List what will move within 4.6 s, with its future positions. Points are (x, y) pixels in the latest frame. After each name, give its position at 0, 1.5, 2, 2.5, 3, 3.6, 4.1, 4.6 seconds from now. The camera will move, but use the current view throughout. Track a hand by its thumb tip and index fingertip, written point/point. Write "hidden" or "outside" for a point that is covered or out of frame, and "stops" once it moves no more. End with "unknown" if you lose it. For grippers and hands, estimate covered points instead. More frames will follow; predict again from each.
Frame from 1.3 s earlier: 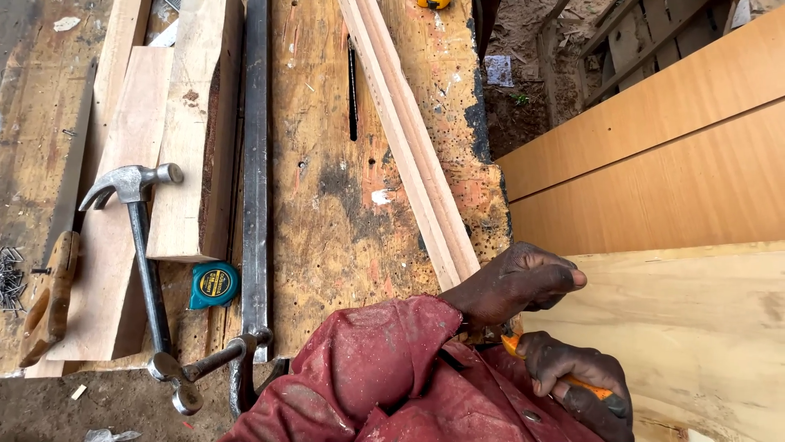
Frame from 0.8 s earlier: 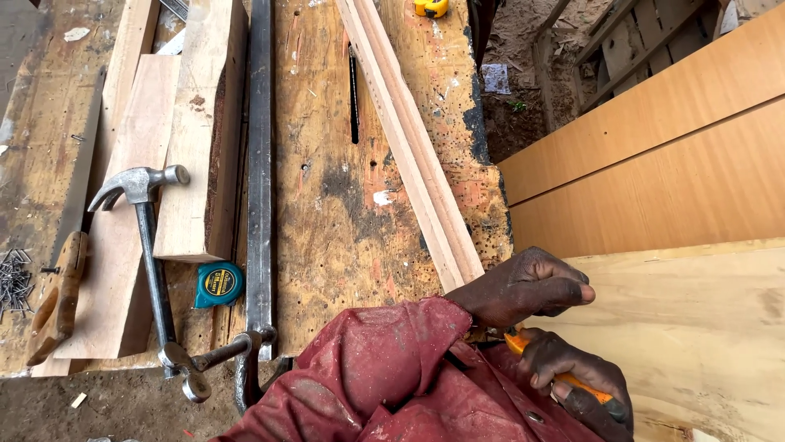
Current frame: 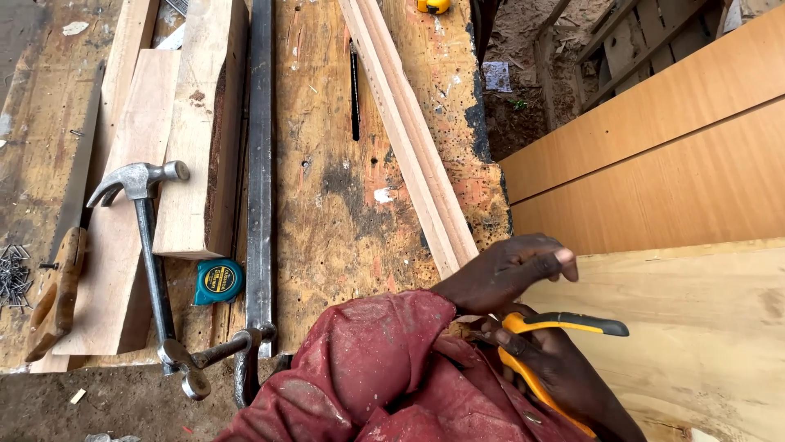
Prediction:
yellow and black handled pliers: (525, 327) (514, 312) (511, 311) (533, 318) (516, 319) (516, 323) (521, 329) (520, 329)
left hand: (564, 255)/(566, 283) (482, 256)/(489, 256) (475, 312)/(498, 267) (466, 292)/(492, 269) (463, 283)/(491, 268) stops
right hand: (498, 333)/(486, 323) (491, 317)/(483, 303) (495, 320)/(488, 307) (511, 322)/(503, 313) (498, 325)/(489, 307) (499, 330)/(488, 309) stops

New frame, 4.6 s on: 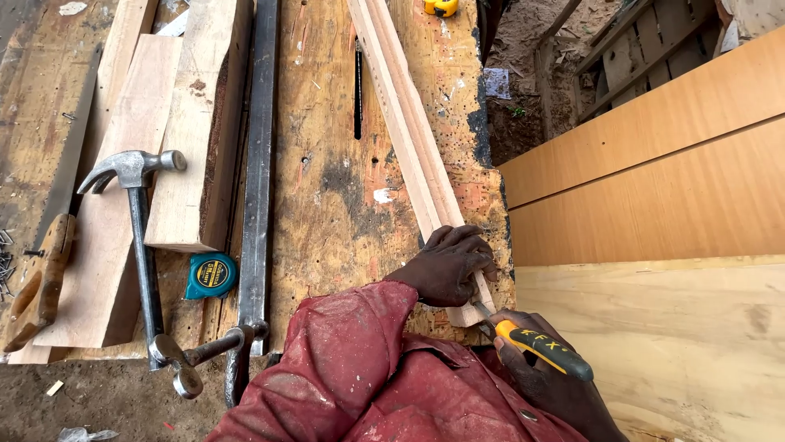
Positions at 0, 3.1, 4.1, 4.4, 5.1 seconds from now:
yellow and black handled pliers: (521, 338) (507, 326) (516, 339) stops
left hand: (465, 289)/(492, 277) (480, 295)/(500, 287) (475, 286)/(490, 284) stops
right hand: (502, 341)/(493, 321) (477, 322)/(470, 304) (499, 344)/(489, 322) stops

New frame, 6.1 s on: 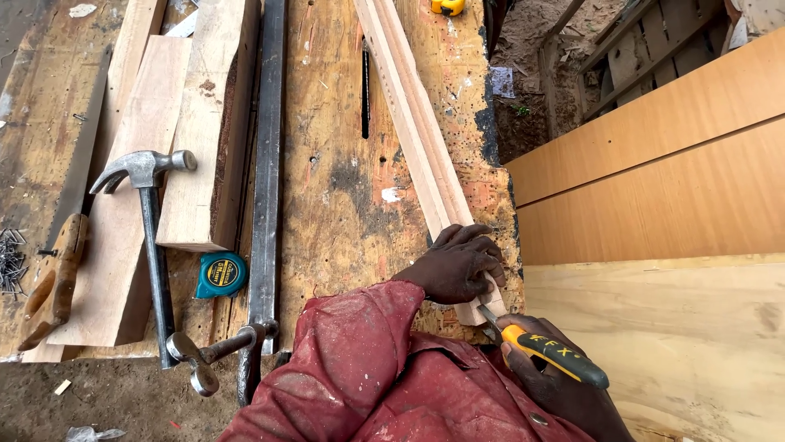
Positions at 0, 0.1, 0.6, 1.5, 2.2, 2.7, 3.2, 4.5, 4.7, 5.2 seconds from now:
yellow and black handled pliers: (531, 343) (533, 337) (535, 335) (530, 333) (531, 334) (538, 336) (529, 322) (549, 323) (548, 325) (542, 352)
right hand: (510, 345)/(501, 325) (513, 341)/(504, 319) (511, 338)/(503, 320) (509, 338)/(501, 320) (511, 339)/(502, 320) (511, 337)/(503, 323) (507, 324)/(499, 319) (530, 328)/(511, 321) (525, 330)/(508, 325) (516, 351)/(499, 343)

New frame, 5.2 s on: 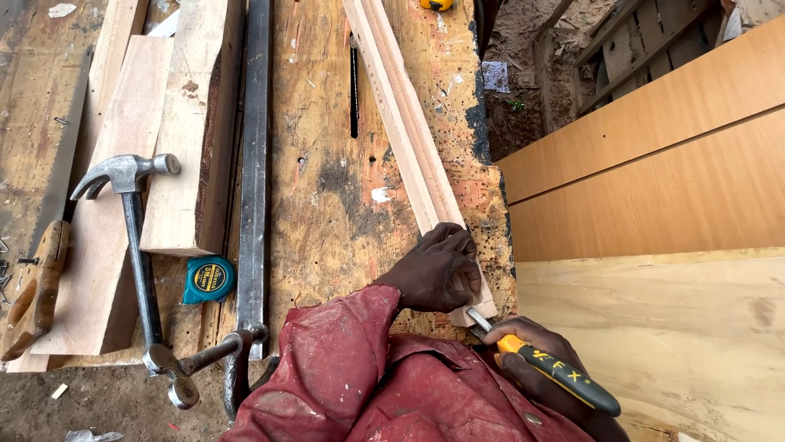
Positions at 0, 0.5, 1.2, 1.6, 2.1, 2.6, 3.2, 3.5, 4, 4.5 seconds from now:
yellow and black handled pliers: (530, 354) (534, 347) (531, 332) (534, 324) (526, 331) (514, 324) (520, 325) (521, 328) (523, 347) (529, 336)
right hand: (503, 353)/(487, 345) (505, 350)/(493, 323) (504, 337)/(487, 312) (510, 329)/(482, 316) (504, 337)/(490, 324) (494, 329)/(483, 314) (499, 332)/(485, 314) (499, 332)/(484, 312) (499, 353)/(486, 322) (501, 335)/(489, 315)

